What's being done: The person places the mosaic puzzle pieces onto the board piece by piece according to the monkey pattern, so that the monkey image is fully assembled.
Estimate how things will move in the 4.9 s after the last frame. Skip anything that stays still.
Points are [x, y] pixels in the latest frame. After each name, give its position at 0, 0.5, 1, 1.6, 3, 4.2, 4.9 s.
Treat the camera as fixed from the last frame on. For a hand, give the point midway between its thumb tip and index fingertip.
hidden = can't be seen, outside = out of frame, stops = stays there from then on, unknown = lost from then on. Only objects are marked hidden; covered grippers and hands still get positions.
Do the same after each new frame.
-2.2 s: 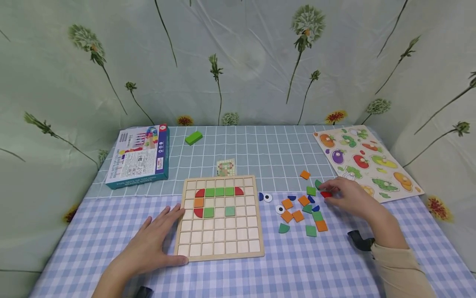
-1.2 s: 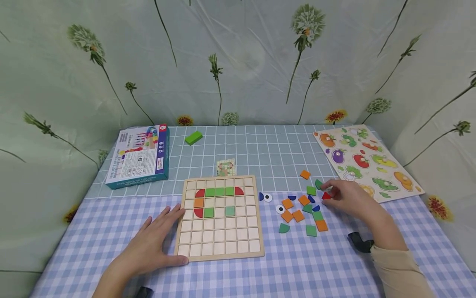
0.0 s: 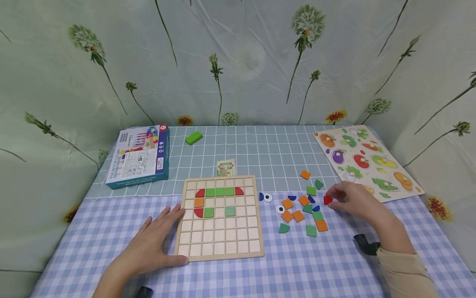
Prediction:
red quarter-circle tile: [327, 200] [325, 200] [316, 199] [275, 200] [240, 210] stops
right hand: [326, 205] [324, 206] [313, 204] [274, 205] [239, 213] [286, 190] [302, 201]

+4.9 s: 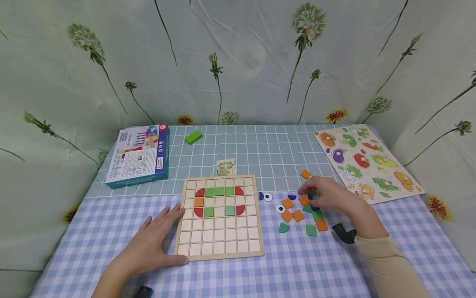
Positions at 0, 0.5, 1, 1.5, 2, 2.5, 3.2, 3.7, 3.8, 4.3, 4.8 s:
orange square tile: [304, 200] [304, 200] [302, 198] [288, 191] [259, 192] [242, 196] [240, 199] stops
right hand: [303, 200] [302, 202] [300, 200] [287, 196] [256, 196] [241, 198] [238, 199] [237, 200] [237, 201] [238, 200] [260, 201]

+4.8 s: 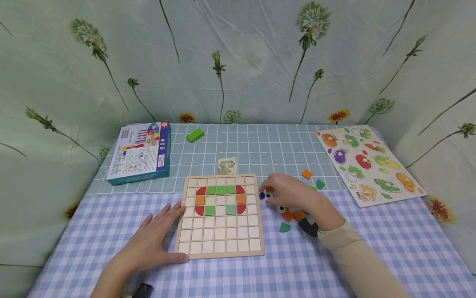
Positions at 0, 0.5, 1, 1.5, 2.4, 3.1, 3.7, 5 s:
round white eye tile: [268, 195] [268, 195] [268, 195] [270, 195] [223, 196] [210, 199] stops
right hand: [261, 200] [274, 206] [267, 200] [267, 198] [223, 201] [209, 204] [207, 204] [270, 204]

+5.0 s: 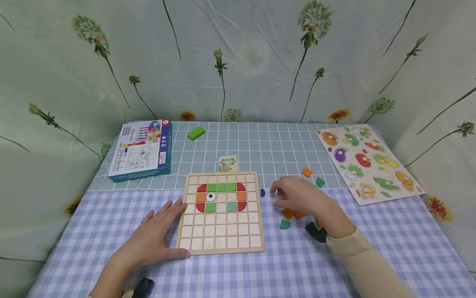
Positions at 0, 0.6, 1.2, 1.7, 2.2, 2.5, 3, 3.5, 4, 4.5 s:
round white eye tile: hidden [281, 205] [279, 191] [278, 184] [275, 184] [262, 185] [239, 191] [233, 196] stops
right hand: [271, 202] [279, 208] [277, 195] [276, 187] [273, 188] [259, 188] [238, 195] [229, 198] stops

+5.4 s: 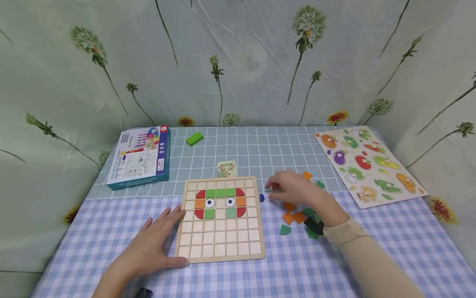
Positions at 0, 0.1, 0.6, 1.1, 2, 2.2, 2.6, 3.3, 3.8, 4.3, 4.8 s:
blue semicircle tile: [262, 198] [262, 198] [262, 196] [262, 195] [249, 200] stops
right hand: [266, 196] [263, 197] [259, 201] [258, 200] [247, 204] [247, 204] [247, 203] [300, 198] [306, 203] stops

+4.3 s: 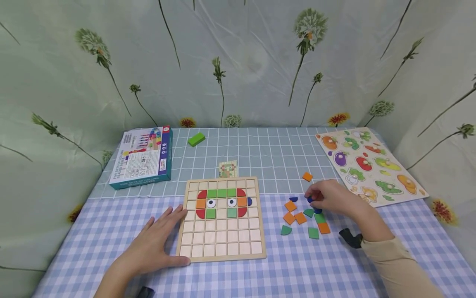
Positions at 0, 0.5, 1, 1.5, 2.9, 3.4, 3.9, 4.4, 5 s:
blue semicircle tile: [310, 199] [309, 200] [305, 198] [259, 191] [193, 203] stops
right hand: [307, 204] [307, 203] [304, 203] [258, 196] [193, 207] [193, 206] [194, 204] [254, 180] [307, 178]

